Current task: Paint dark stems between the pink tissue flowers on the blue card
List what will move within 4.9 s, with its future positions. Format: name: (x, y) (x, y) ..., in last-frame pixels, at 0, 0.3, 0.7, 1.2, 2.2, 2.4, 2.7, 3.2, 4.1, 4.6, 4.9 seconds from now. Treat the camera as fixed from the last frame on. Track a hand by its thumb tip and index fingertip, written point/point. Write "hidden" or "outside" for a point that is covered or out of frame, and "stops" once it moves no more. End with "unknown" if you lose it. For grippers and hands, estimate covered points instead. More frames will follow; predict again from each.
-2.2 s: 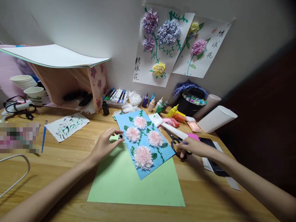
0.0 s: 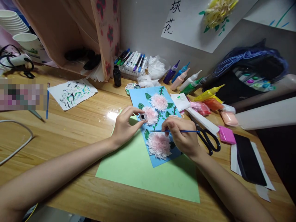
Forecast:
thin blue paintbrush: (175, 131) (175, 130) (194, 116) (156, 112) (156, 112) (157, 112) (162, 109) (184, 112) (174, 118) (170, 118) (172, 122)
small clear cap of black ink: (143, 117) (143, 117) (141, 114) (136, 110) (137, 111) (137, 111) (137, 110) (142, 116) (136, 110) stops
left hand: (146, 120)/(145, 114) (146, 120)/(145, 114) (144, 118)/(143, 112) (140, 112)/(137, 107) (142, 113)/(138, 107) (142, 113)/(138, 107) (141, 114)/(138, 107) (146, 120)/(145, 114) (139, 113)/(136, 107) (140, 114)/(137, 110) (139, 113)/(137, 109)
right hand: (168, 121)/(165, 135) (170, 119)/(165, 133) (168, 113)/(174, 123) (141, 109)/(152, 124) (141, 110)/(152, 123) (142, 109)/(151, 122) (148, 104)/(157, 120) (168, 104)/(163, 119) (163, 108)/(163, 127) (164, 108)/(163, 126) (162, 114)/(163, 129)

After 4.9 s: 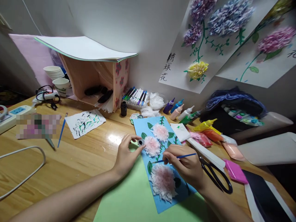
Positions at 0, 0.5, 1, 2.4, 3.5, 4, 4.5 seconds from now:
thin blue paintbrush: (174, 158) (175, 158) (171, 160) (174, 155) (187, 151) (177, 157) (183, 157)
small clear cap of black ink: (141, 142) (141, 141) (141, 142) (142, 141) (144, 143) (146, 148) (146, 148)
left hand: (144, 144)/(141, 140) (144, 143)/(141, 139) (145, 144)/(142, 139) (145, 144)/(142, 139) (146, 146)/(144, 141) (149, 151)/(149, 147) (149, 151)/(149, 147)
right hand: (165, 151)/(167, 164) (163, 151)/(167, 165) (159, 154)/(164, 166) (163, 148)/(167, 162) (184, 142)/(175, 153) (168, 151)/(165, 158) (179, 150)/(170, 158)

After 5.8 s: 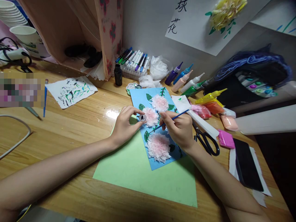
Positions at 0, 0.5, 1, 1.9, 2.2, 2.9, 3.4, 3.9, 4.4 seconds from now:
thin blue paintbrush: (169, 121) (169, 127) (167, 129) (180, 122) (179, 122) (212, 131) (230, 144) (224, 132) (182, 75)
small clear cap of black ink: (142, 117) (142, 117) (143, 117) (142, 119) (143, 119) (121, 102) (132, 98) (94, 147) (77, 120)
blue card with pink tissue flowers: (157, 126) (157, 126) (157, 126) (157, 126) (157, 126) (157, 126) (159, 129) (141, 148) (142, 145)
left hand: (144, 121)/(144, 116) (144, 120)/(144, 115) (145, 120)/(144, 116) (146, 122)/(144, 117) (146, 122)/(144, 117) (132, 102)/(128, 100) (147, 101)/(139, 98) (100, 151)/(99, 140) (82, 124)/(83, 115)
right hand: (160, 113)/(163, 130) (158, 122)/(160, 136) (154, 124)/(160, 138) (173, 115)/(164, 124) (169, 116)/(164, 126) (204, 131)/(195, 126) (224, 144)/(211, 139) (219, 136)/(205, 130) (180, 66)/(154, 80)

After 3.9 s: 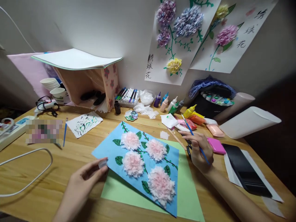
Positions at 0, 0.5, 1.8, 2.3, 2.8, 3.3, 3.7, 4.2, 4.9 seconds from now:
thin blue paintbrush: (194, 137) (148, 107) (152, 102) (136, 115) (135, 117) (135, 117) (135, 118) (135, 117) (132, 106)
small clear cap of black ink: (103, 163) (92, 142) (113, 128) stops
left hand: (108, 165)/(107, 159) (96, 144)/(96, 138) (116, 130)/(114, 127) stops
right hand: (192, 141)/(183, 138) (145, 104)/(137, 111) (149, 101)/(144, 104) (134, 116)/(132, 117) (134, 118)/(131, 119) (133, 119)/(130, 120) (134, 119)/(130, 120) (134, 119)/(131, 121) (129, 109)/(128, 112)

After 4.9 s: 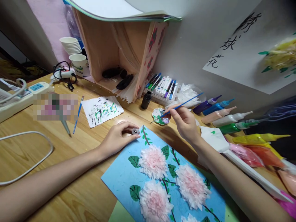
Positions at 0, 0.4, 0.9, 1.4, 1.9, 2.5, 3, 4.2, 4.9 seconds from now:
thin blue paintbrush: (177, 107) (164, 116) (162, 118) (165, 118) (162, 117) (162, 117) (163, 117) (181, 125) (168, 137)
right hand: (171, 110)/(166, 113) (156, 120)/(154, 123) (155, 122)/(154, 125) (156, 121)/(154, 124) (155, 121)/(153, 124) (155, 120)/(154, 123) (155, 121)/(154, 124) (160, 129)/(154, 131) (153, 138)/(146, 141)

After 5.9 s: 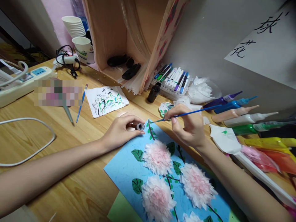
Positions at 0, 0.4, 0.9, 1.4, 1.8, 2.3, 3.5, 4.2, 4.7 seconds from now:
thin blue paintbrush: (186, 114) (177, 119) (175, 122) (173, 123) (177, 121) (174, 120) (175, 121) (176, 120) (185, 119)
right hand: (171, 119)/(166, 121) (165, 123)/(160, 125) (163, 124)/(158, 127) (162, 126)/(157, 128) (165, 124)/(159, 126) (163, 124)/(157, 126) (163, 124)/(157, 126) (164, 124)/(159, 127) (169, 123)/(163, 125)

